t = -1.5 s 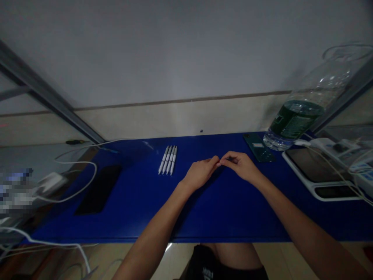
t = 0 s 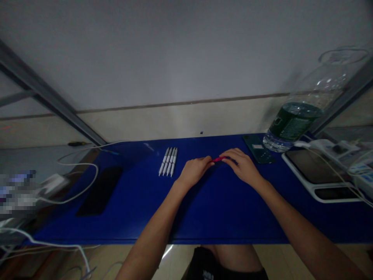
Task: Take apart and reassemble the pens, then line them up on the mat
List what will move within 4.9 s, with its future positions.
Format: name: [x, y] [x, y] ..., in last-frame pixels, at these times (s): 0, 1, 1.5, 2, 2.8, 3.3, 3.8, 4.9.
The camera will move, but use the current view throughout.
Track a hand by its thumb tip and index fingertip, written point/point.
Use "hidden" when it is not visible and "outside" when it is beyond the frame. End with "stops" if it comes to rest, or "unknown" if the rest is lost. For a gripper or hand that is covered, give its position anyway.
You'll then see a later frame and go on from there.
red pen barrel: [212, 162] [216, 163] [217, 164] [218, 165] [217, 165] [209, 152] [213, 154] [226, 160]
left hand: [214, 164]/[211, 164] [217, 163]/[211, 169] [220, 166]/[214, 167] [221, 169]/[216, 164] [222, 171]/[218, 168] [214, 156]/[213, 150] [210, 150]/[211, 151] [222, 168]/[219, 167]
right hand: [224, 160]/[219, 160] [221, 164]/[219, 163] [221, 163]/[222, 165] [221, 162]/[225, 171] [221, 163]/[227, 171] [223, 158]/[219, 163] [222, 159]/[220, 157] [232, 154]/[233, 151]

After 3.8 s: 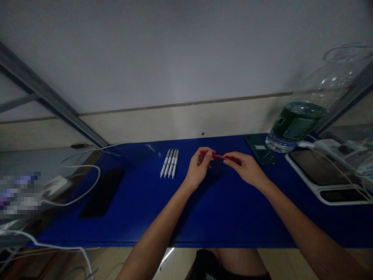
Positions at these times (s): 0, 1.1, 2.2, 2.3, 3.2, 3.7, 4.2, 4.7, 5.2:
red pen barrel: [214, 156] [228, 162] [239, 164] [244, 160] [243, 161] [243, 161] [243, 162] [245, 162] [246, 164]
left hand: [211, 152]/[213, 153] [224, 169]/[221, 168] [225, 169]/[218, 174] [221, 167]/[215, 171] [211, 163]/[207, 166] stops
right hand: [224, 161]/[222, 158] [235, 156]/[235, 152] [251, 140]/[249, 151] [263, 136]/[259, 149] [263, 139]/[265, 152] [262, 140]/[263, 151] stops

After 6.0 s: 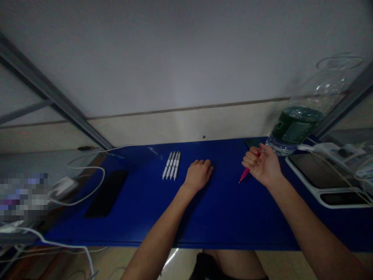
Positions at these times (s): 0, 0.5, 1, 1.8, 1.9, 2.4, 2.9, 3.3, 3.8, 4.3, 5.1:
red pen barrel: [248, 169] [253, 168] [249, 171] [218, 156] [217, 159] [207, 155] [193, 157] [193, 157] [189, 158] [183, 157] [181, 157]
left hand: [213, 168]/[209, 168] [213, 167]/[209, 168] [213, 168]/[209, 168] [220, 162]/[221, 164] [221, 162]/[222, 165] [211, 156]/[213, 161] [191, 161]/[191, 162] [191, 162]/[191, 164] [187, 164]/[184, 164] [182, 163]/[180, 163] [182, 161]/[177, 162]
right hand: [259, 146]/[262, 155] [269, 141]/[266, 153] [247, 147]/[245, 154] [224, 163]/[230, 164] [224, 166]/[227, 168] [225, 164]/[223, 164] [228, 161]/[226, 163] [227, 161]/[231, 169] [227, 160]/[230, 168] stops

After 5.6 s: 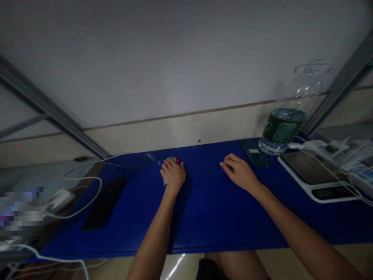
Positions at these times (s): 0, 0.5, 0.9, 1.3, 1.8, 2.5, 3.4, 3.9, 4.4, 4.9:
red pen barrel: [178, 162] [198, 164] [230, 185] [223, 179] [221, 174] [219, 171] stops
bunch of four white pens: [171, 168] [188, 167] [215, 179] [210, 172] [207, 169] [207, 167] stops
left hand: [181, 163]/[168, 159] [199, 167]/[192, 158] [228, 189]/[232, 175] [222, 181]/[228, 168] [222, 176]/[223, 163] [219, 169]/[216, 159] [215, 168]/[210, 155] [215, 165]/[212, 157] stops

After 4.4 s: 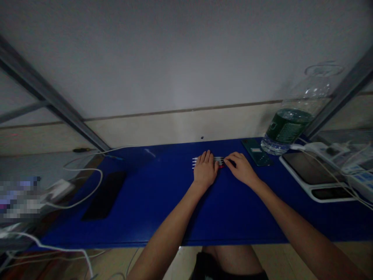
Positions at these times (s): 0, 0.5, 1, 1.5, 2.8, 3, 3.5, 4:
red pen barrel: [219, 167] [219, 167] [211, 169] hidden [216, 167] stops
left hand: [218, 162]/[213, 154] [218, 162]/[214, 155] [202, 153]/[200, 144] [222, 171]/[220, 166] [215, 168]/[212, 172] [218, 168]/[218, 166] [219, 167]/[219, 166] [219, 169]/[220, 169]
right hand: [226, 161]/[224, 162] [226, 160]/[224, 161] [220, 169]/[218, 167] [221, 167]/[220, 167] [219, 169]/[218, 167] [224, 160]/[227, 171] [222, 167]/[219, 160] [221, 169]/[219, 162]

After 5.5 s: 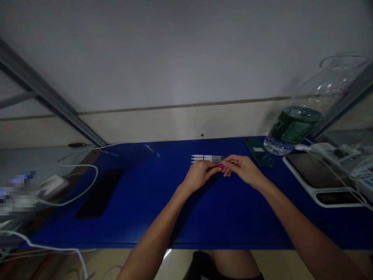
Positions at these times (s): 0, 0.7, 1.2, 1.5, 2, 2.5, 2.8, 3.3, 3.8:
red pen barrel: [219, 166] [217, 166] [210, 163] [208, 158] [206, 155] [218, 163] [218, 164] [201, 157] hidden
red pen end piece: [225, 166] [225, 164] [231, 158] [233, 152] [228, 169] stops
red ink refill: hidden hidden [218, 162] [213, 155] [212, 150] [224, 161] [223, 164] [221, 156] [225, 155]
left hand: [222, 169]/[224, 170] [219, 169]/[219, 171] [211, 164]/[210, 169] [207, 159]/[206, 165] [207, 155]/[206, 161] [217, 166]/[213, 166] [218, 168]/[217, 164] [203, 154]/[198, 163] [189, 147]/[189, 157]
right hand: [222, 164]/[222, 167] [221, 166]/[222, 168] [228, 162]/[227, 157] [234, 154]/[234, 150] [229, 171]/[231, 169] [229, 157]/[230, 168] [224, 161]/[226, 170] [229, 157]/[229, 156] [233, 153]/[233, 161]

